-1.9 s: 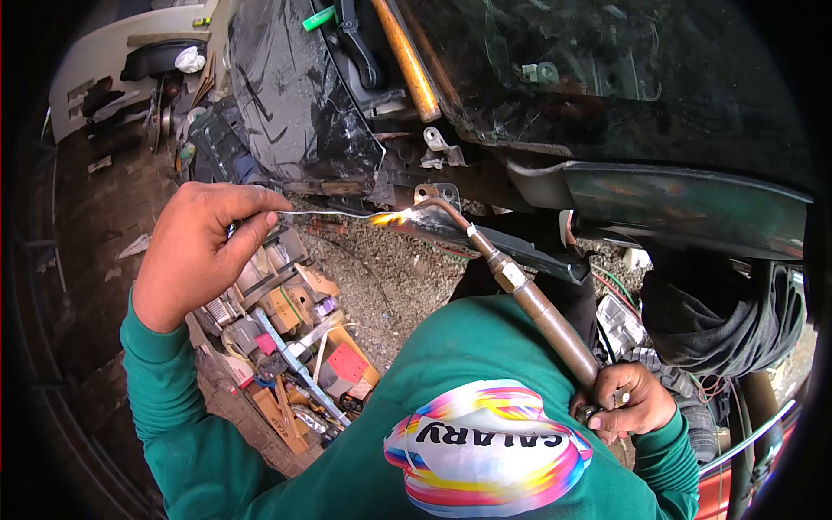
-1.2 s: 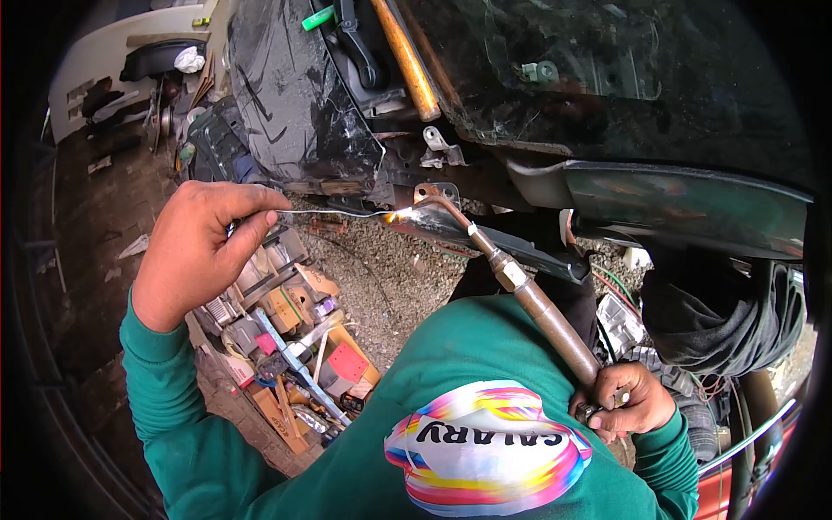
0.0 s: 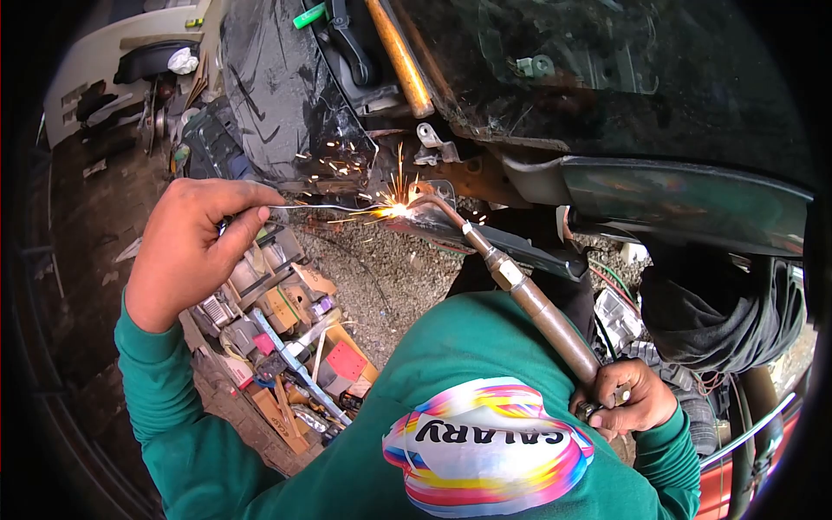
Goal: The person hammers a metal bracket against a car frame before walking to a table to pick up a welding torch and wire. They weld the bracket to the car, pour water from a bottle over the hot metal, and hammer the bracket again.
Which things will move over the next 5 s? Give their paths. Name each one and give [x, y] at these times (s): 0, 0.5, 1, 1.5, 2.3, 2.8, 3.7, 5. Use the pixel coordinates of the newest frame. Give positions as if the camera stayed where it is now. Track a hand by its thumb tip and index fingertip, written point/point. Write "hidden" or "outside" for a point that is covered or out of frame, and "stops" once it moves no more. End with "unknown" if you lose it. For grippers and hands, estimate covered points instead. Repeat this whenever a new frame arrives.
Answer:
gas welding torch: [508, 273] [508, 274] [540, 262] [528, 278] [518, 280] [515, 278] [516, 277] [520, 268]
right hand: [589, 425]/[609, 412] [587, 426]/[611, 411] [604, 443]/[633, 429] [602, 442]/[628, 428] [598, 438]/[623, 421] [596, 434]/[620, 418] [599, 434]/[625, 417] [603, 433]/[628, 413]

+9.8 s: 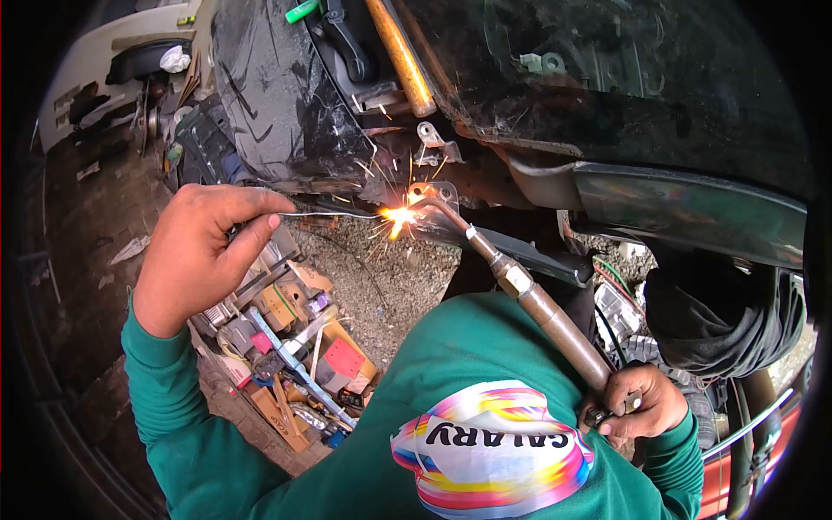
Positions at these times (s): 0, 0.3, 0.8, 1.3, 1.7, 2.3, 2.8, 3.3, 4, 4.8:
gas welding torch: [514, 278] [514, 277] [531, 272] [518, 280] [515, 279] [513, 277] [554, 259] [525, 281] [517, 279] [515, 278]
thin welding filler wire: [328, 214] [328, 213] [314, 195] [320, 202] [323, 207] [322, 206] [297, 182] [324, 208] stops
left hand: [270, 221]/[280, 208] [271, 218]/[280, 206] [252, 201]/[263, 189] [262, 211]/[273, 198] [265, 215]/[275, 203] [264, 214]/[274, 202] [225, 195]/[238, 181] [269, 213]/[281, 202] stops
right hand: [600, 433]/[621, 420] [600, 431]/[622, 418] [610, 442]/[637, 424] [604, 439]/[628, 424] [601, 437]/[628, 421] [598, 435]/[625, 419] [617, 441]/[644, 428] [607, 443]/[630, 427] [601, 437]/[628, 423] [600, 439]/[625, 420]

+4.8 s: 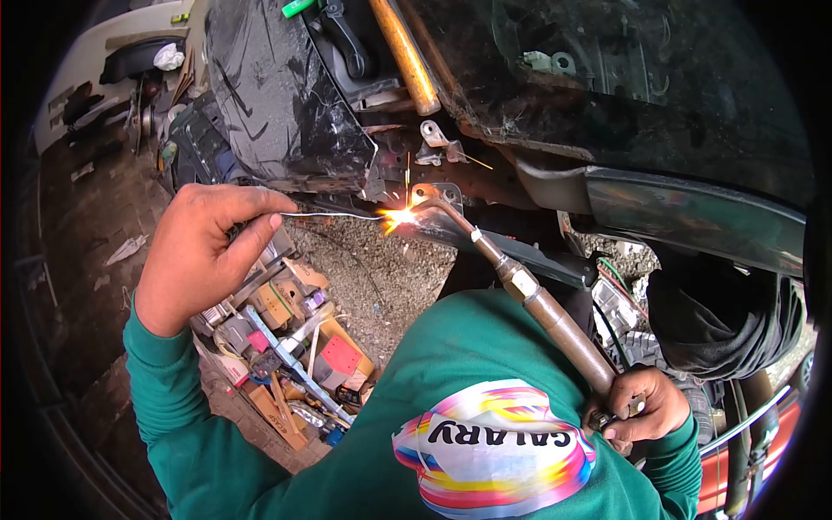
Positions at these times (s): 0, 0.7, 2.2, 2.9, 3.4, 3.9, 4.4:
gas welding torch: [520, 281] [525, 274] [549, 295] [543, 294] stops
thin welding filler wire: [330, 214] [318, 201] [325, 207] [334, 211] stops
left hand: [272, 221]/[282, 208] [258, 210]/[268, 198] [272, 212]/[284, 203] [281, 215]/[291, 204] stops
right hand: [604, 440]/[629, 422] [606, 440]/[633, 421] [620, 460]/[645, 443] [622, 455]/[645, 438] [621, 452]/[640, 436] stops

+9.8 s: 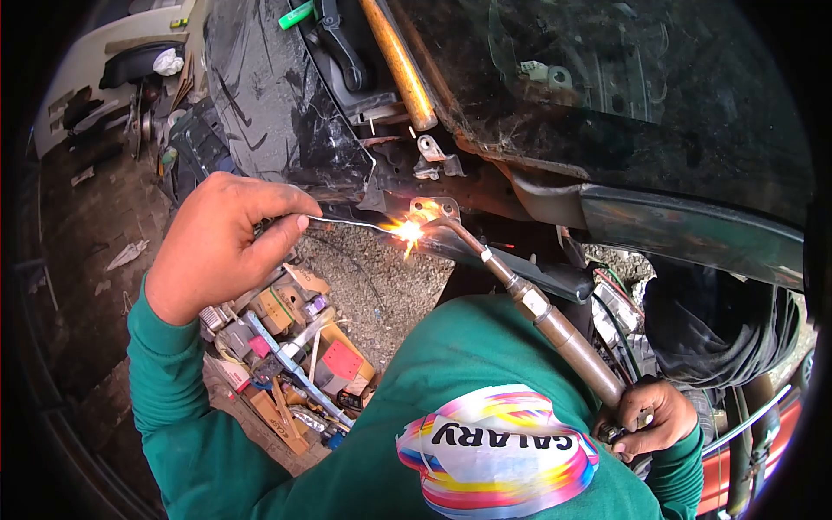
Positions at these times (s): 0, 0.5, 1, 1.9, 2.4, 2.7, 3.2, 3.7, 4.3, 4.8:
gas welding torch: [529, 300] [527, 300] [526, 298] [536, 283] [492, 301] [319, 373] [243, 391] [224, 366] [185, 338] [184, 324]
thin welding filler wire: [348, 222] [350, 222] [330, 212] [294, 195] [218, 320] [300, 367] hidden hidden hidden [254, 371]
right hand: [614, 454]/[634, 437] [614, 453]/[634, 435] [613, 454]/[634, 435] [613, 458]/[637, 439] [567, 514]/[587, 507] [444, 482]/[438, 476] [272, 420]/[273, 410] [231, 372]/[234, 368] [192, 340]/[196, 339] [191, 327]/[192, 324]

